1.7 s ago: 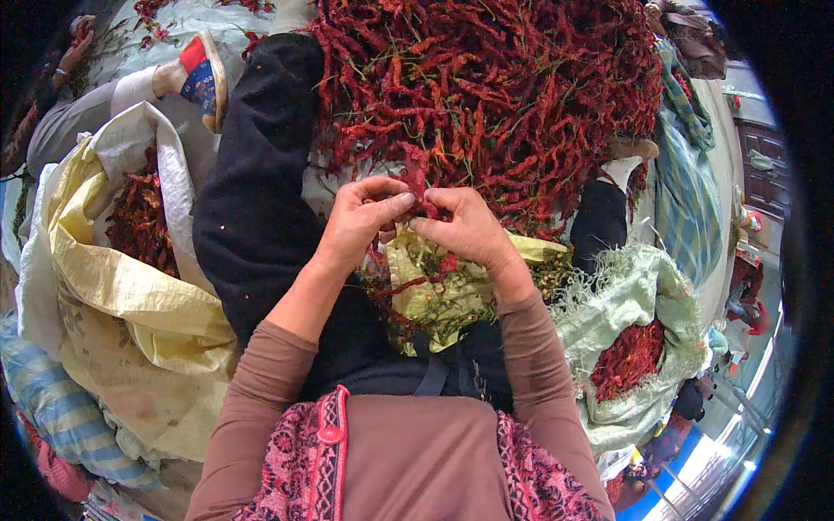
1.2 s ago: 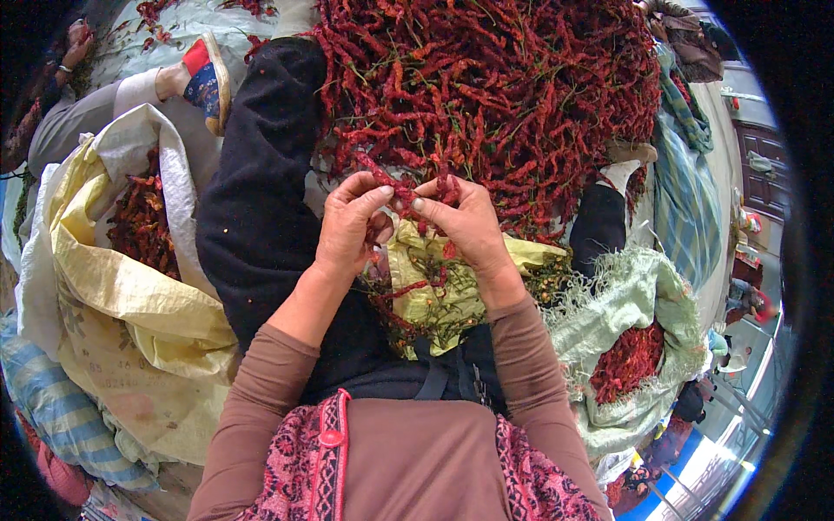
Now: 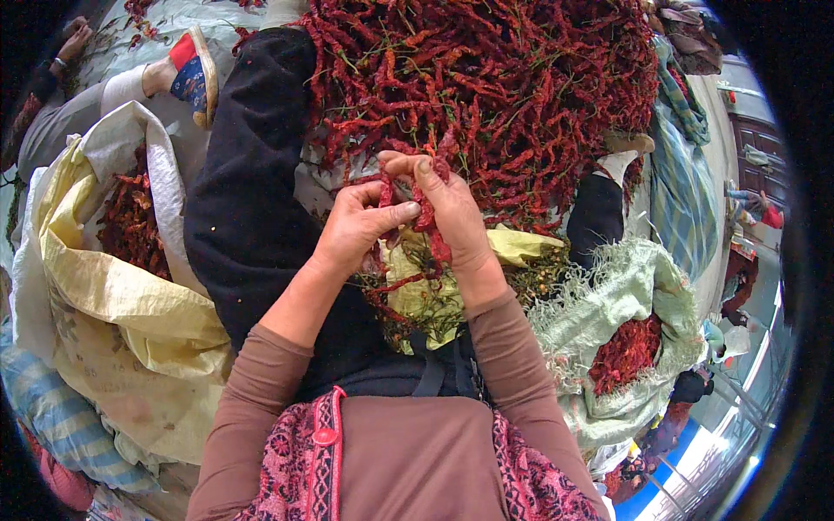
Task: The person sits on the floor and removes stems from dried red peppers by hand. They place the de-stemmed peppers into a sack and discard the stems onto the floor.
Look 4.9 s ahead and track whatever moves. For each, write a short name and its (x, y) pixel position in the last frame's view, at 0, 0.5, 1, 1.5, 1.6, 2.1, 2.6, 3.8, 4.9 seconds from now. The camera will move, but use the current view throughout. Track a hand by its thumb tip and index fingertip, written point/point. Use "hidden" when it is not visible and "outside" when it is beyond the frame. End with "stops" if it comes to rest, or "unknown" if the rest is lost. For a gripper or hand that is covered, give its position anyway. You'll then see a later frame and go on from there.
small bunch of dried red peppers: (408, 199) (402, 209) (396, 209) (390, 203) (389, 204) (387, 212) (373, 207) (361, 202) (379, 212)
left hand: (414, 203)/(413, 197) (405, 205)/(409, 192) (419, 228)/(415, 210) (423, 226)/(417, 207) (419, 232)/(417, 210) (407, 225)/(411, 215) (386, 191)/(392, 192) (363, 180)/(374, 184) (395, 199)/(402, 194)
right hand: (427, 158)/(395, 167) (416, 174)/(397, 166) (415, 187)/(435, 169) (419, 211)/(426, 215) (424, 206)/(428, 216) (426, 202)/(433, 212) (427, 229)/(431, 218) (400, 247)/(396, 247) (406, 213)/(408, 211)

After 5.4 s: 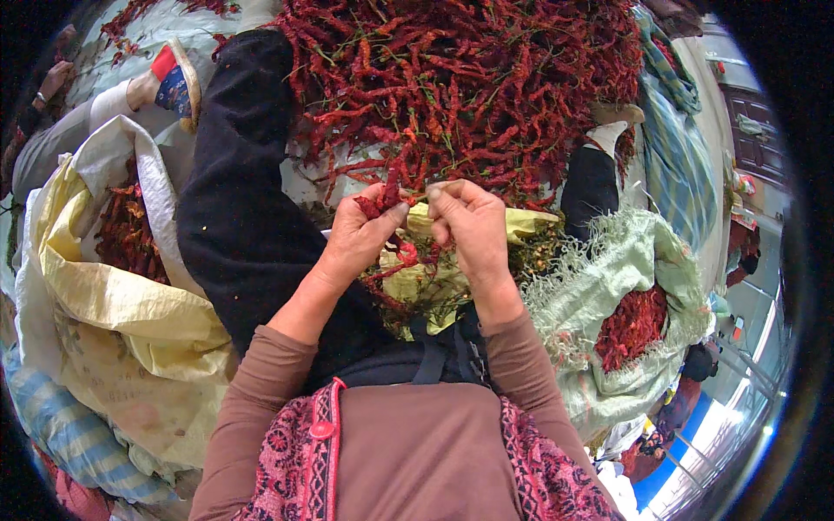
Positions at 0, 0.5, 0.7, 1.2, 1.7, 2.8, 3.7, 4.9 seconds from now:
small bunch of dried red peppers: (380, 204) (363, 194) (341, 196) (393, 250) (284, 284) (365, 315) (341, 272) (374, 289)
yellow woven sack with stems: (443, 267) (431, 257) (430, 259) (484, 275) stops
left hand: (406, 205)/(410, 200) (389, 196)/(387, 205) (371, 181)/(364, 182) (404, 264)/(413, 246) (313, 275)/(309, 272) (392, 325)/(387, 320) (375, 276)/(368, 259) (407, 290)/(407, 274)
right hand: (433, 188)/(431, 193) (469, 195)/(468, 206) (475, 240)/(464, 228) (425, 261)/(422, 250) (355, 280)/(365, 267) (394, 302)/(396, 310) (388, 287)/(390, 292) (414, 285)/(409, 283)

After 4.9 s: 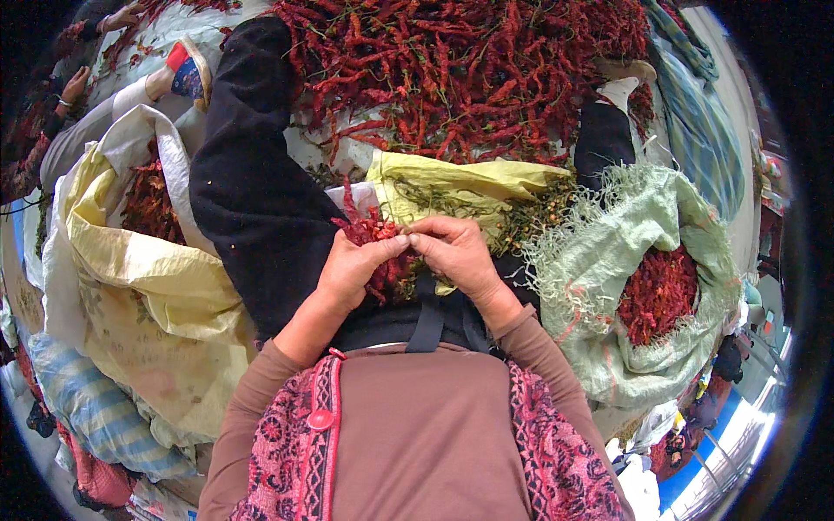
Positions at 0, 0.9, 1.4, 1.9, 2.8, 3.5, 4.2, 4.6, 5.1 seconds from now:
small bunch of dried red peppers: (371, 240) (355, 231) hidden hidden hidden hidden hidden hidden hidden
large bunch of dried red peppers: hidden hidden hidden hidden hidden hidden (418, 66) (440, 62) (481, 57)
yellow woven sack with stems: (459, 198) (480, 200) (471, 195) (439, 211) stops
single orange-red dried pepper: hidden hidden hidden hidden (360, 150) (383, 84) (383, 126) (357, 124) (330, 122)
left hand: (404, 239)/(405, 225) (382, 225)/(382, 220) (631, 283)/(620, 274) (325, 158)/(326, 152) (368, 153)/(367, 155) (396, 80)/(380, 88) (380, 133)/(388, 116) (396, 130)/(407, 132) (379, 115)/(386, 116)
right hand: (414, 236)/(410, 236) (410, 231)/(417, 224) (401, 241)/(396, 229) (481, 261)/(482, 260) (388, 166)/(392, 165) (420, 85)/(438, 95) (394, 90)/(432, 74) (446, 74)/(449, 72) (476, 73)/(478, 67)

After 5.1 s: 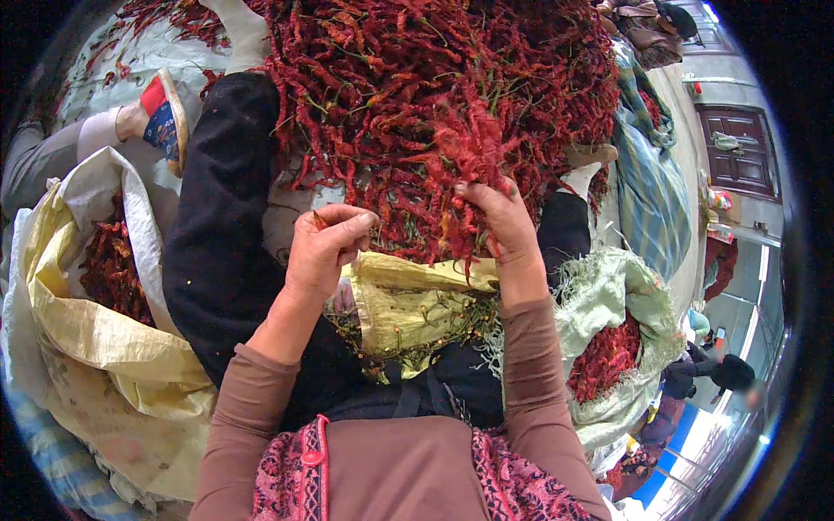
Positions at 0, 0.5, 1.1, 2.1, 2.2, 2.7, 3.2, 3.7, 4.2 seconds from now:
large bunch of dried red peppers: (472, 163) (389, 189) (352, 206) (358, 210) (353, 211) (357, 218) (357, 220) (352, 218) (364, 222)
left hand: (371, 222)/(375, 221) (404, 238)/(395, 201) (362, 208)/(367, 191) (379, 229)/(386, 204) (374, 225)/(379, 201) (386, 229)/(389, 207) (382, 226)/(383, 210) (372, 220)/(373, 223) (391, 235)/(394, 213)
right hand: (466, 181)/(466, 170) (410, 230)/(427, 194) (405, 228)/(410, 189) (394, 215)/(392, 193) (387, 216)/(386, 190) (394, 206)/(390, 205) (409, 200)/(409, 198) (432, 211)/(428, 225) (400, 214)/(401, 208)

